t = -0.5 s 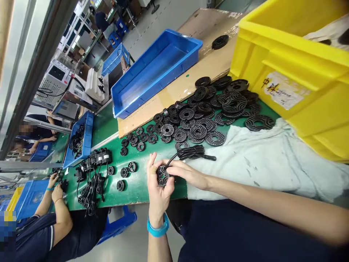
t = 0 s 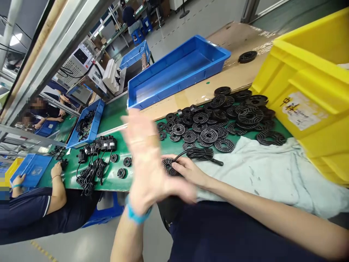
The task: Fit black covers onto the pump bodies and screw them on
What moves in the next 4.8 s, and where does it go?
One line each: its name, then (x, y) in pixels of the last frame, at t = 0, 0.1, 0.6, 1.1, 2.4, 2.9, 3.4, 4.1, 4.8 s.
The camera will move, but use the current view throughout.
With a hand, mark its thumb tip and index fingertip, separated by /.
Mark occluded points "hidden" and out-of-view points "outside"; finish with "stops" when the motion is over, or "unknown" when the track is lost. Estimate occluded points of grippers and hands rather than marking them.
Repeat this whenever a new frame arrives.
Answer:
black pump with cable: (170, 167) (169, 168) (165, 169) hidden (169, 177) (169, 176) (165, 171) (170, 177) (165, 175)
right hand: (168, 164)/(160, 161) (169, 164)/(159, 161) (164, 181)/(158, 161) unknown

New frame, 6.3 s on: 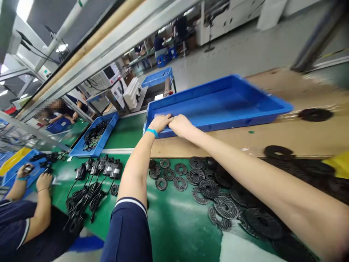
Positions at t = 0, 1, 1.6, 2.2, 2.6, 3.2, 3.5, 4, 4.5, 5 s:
black pump with cable: (170, 119) (163, 126) stops
black pump with cable: (116, 170) (105, 172) (107, 177) outside outside outside outside outside outside outside
left hand: (168, 122)/(174, 122) (102, 201)/(106, 197) (71, 193)/(78, 187) (178, 247)/(190, 255) outside outside/(168, 251) outside/(172, 256) outside outside/(176, 242) outside/(170, 254)
right hand: (170, 132)/(171, 126) (110, 186)/(107, 180) (104, 190)/(99, 177) outside outside outside outside outside outside outside

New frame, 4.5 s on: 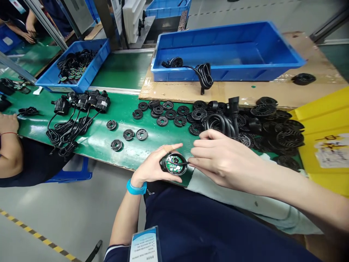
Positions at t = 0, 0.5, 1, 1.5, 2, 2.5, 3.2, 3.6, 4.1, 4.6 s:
round black grille cover: (117, 146) (117, 146) (117, 146) (117, 146) (117, 146) (117, 146) (117, 146) (130, 154) (175, 161) (174, 161)
left hand: (186, 184)/(185, 147) (190, 182)/(185, 151) (187, 173)/(181, 166) (186, 171)/(180, 166) (188, 171)/(180, 162) (188, 180)/(169, 147) (126, 151)/(111, 141) (136, 156)/(130, 145) (170, 168)/(183, 153) (179, 177)/(184, 154)
right hand: (191, 160)/(201, 173) (190, 159)/(199, 170) (188, 160)/(188, 164) (190, 159)/(187, 158) (198, 161)/(188, 161) (201, 159)/(188, 160) (203, 164)/(188, 162) (199, 155)/(194, 165) stops

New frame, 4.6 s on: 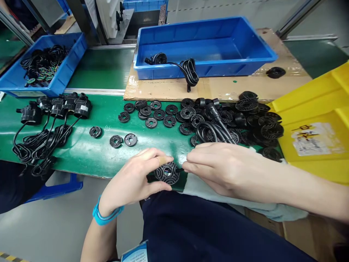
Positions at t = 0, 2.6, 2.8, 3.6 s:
black pump with cable: (167, 175) hidden (178, 173) (164, 171)
left hand: (174, 190)/(176, 163) (209, 182)/(171, 139) (206, 198)/(179, 138) (175, 166)/(162, 159)

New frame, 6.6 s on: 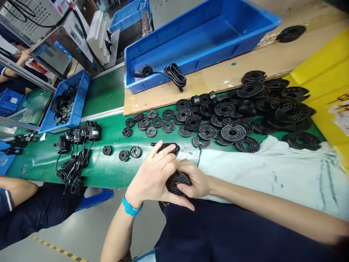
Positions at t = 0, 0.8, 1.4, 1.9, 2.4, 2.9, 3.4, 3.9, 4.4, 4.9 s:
black pump with cable: (178, 183) (183, 168) (187, 162) (183, 170) (189, 194) (198, 192) (196, 187) (191, 178) (189, 170) (188, 171)
round black grille cover: (178, 183) (183, 166) (187, 161) (182, 170) (181, 189) (189, 191) (186, 187) (188, 177) (185, 170) (181, 172)
left hand: (198, 215)/(183, 171) (191, 177)/(186, 163) (195, 170)/(189, 161) (195, 166)/(180, 159) (186, 187)/(180, 174) (193, 195)/(192, 176) (216, 195)/(190, 173) (200, 172)/(191, 166) (188, 164)/(187, 160) (210, 181)/(179, 152)
right hand: (173, 186)/(170, 180) (193, 164)/(173, 164) (185, 140)/(173, 161) (183, 151)/(170, 164) (185, 217)/(181, 186) (196, 196)/(184, 188) (195, 193)/(184, 179) (191, 181)/(181, 173) (188, 170)/(180, 166) (187, 177)/(179, 163)

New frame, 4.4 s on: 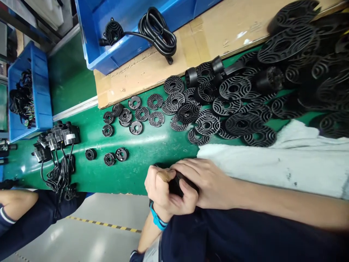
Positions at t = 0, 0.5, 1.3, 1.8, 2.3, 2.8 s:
black pump with cable: (181, 185) (179, 194) (188, 194) (185, 197) (184, 198) (196, 207)
round black grille cover: (176, 184) (170, 194) (181, 195) (178, 198) (177, 198) (192, 199)
left hand: (178, 180)/(178, 175) (207, 217)/(165, 169) (200, 218)/(185, 201) (198, 212)/(184, 206) (202, 224)/(184, 201) (165, 191)/(173, 187)
right hand: (180, 180)/(171, 175) (178, 201)/(169, 175) (184, 202)/(171, 183) (191, 209)/(184, 195) (192, 214)/(189, 194) (200, 228)/(192, 202)

